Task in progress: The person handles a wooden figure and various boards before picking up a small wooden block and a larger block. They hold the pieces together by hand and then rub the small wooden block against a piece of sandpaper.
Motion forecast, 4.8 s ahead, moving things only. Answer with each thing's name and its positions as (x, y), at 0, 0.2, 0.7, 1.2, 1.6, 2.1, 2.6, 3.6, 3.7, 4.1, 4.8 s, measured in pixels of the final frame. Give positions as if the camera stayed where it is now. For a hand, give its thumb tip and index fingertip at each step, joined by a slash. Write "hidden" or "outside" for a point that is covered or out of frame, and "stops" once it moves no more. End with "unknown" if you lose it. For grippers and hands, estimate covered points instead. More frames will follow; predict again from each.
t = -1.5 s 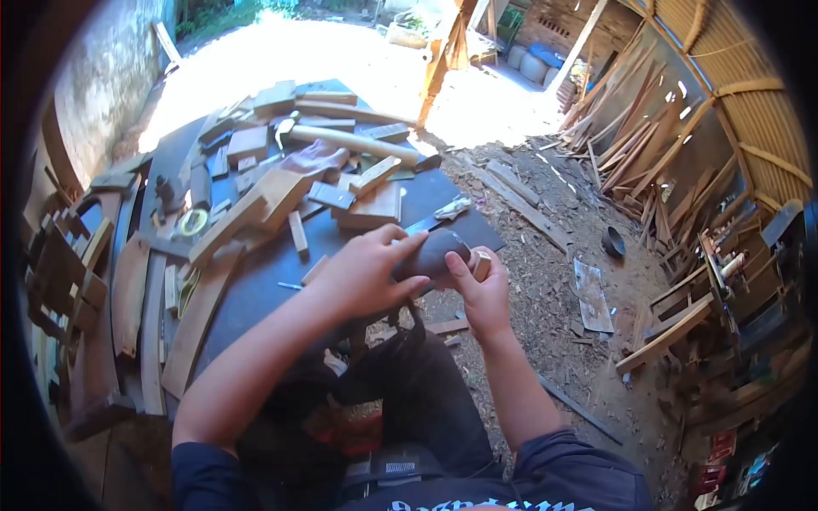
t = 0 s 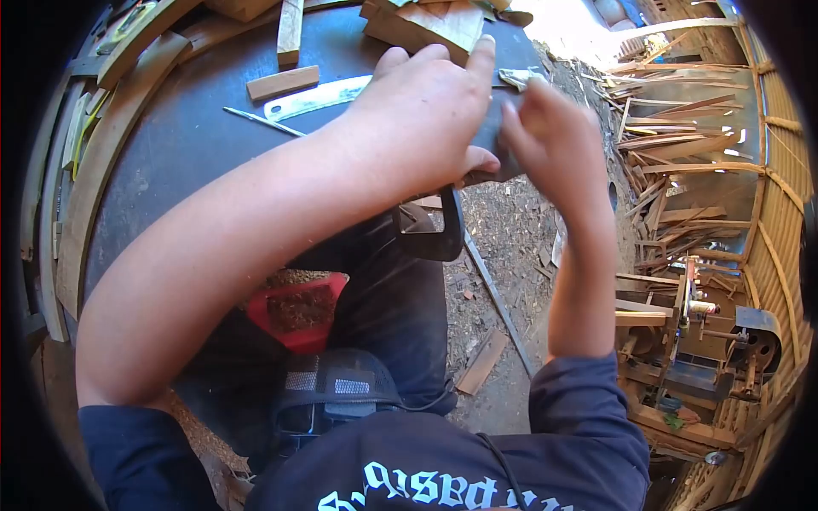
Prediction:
small pale wooden block: hidden (528, 99) (540, 139) (533, 140) (526, 142) (556, 118) (548, 120) (552, 131) (542, 133) (544, 136) (539, 162)
left hand: (478, 159)/(483, 47) (481, 152)/(473, 58) (478, 158)/(469, 82) (484, 180)/(474, 93) (486, 187)/(474, 93) (479, 190)/(483, 98) (477, 184)/(476, 98) stops
right hand: (509, 114)/(531, 126) (503, 84)/(526, 96) (511, 121)/(529, 133) (500, 118)/(521, 128) (505, 154)/(523, 125) (516, 128)/(534, 116) (514, 125)/(529, 119) (519, 131)/(534, 124) (510, 136)/(526, 128) (518, 141)/(534, 132) (510, 165)/(524, 155)

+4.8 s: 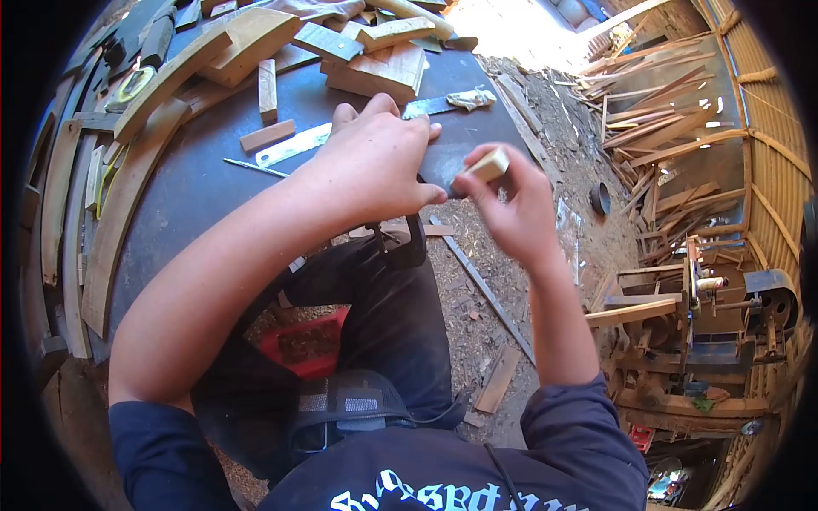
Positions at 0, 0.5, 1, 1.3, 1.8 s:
small pale wooden block: (487, 167) (498, 177) (501, 127) (482, 128) (480, 139)
left hand: (436, 199)/(426, 126) (436, 198)/(425, 127) (438, 187)/(452, 126) (453, 159)/(469, 109) (440, 154)/(440, 141)
right hand: (462, 176)/(473, 165) (470, 184)/(480, 176) (495, 123)/(488, 105) (482, 119)/(463, 104) (480, 141)/(466, 101)

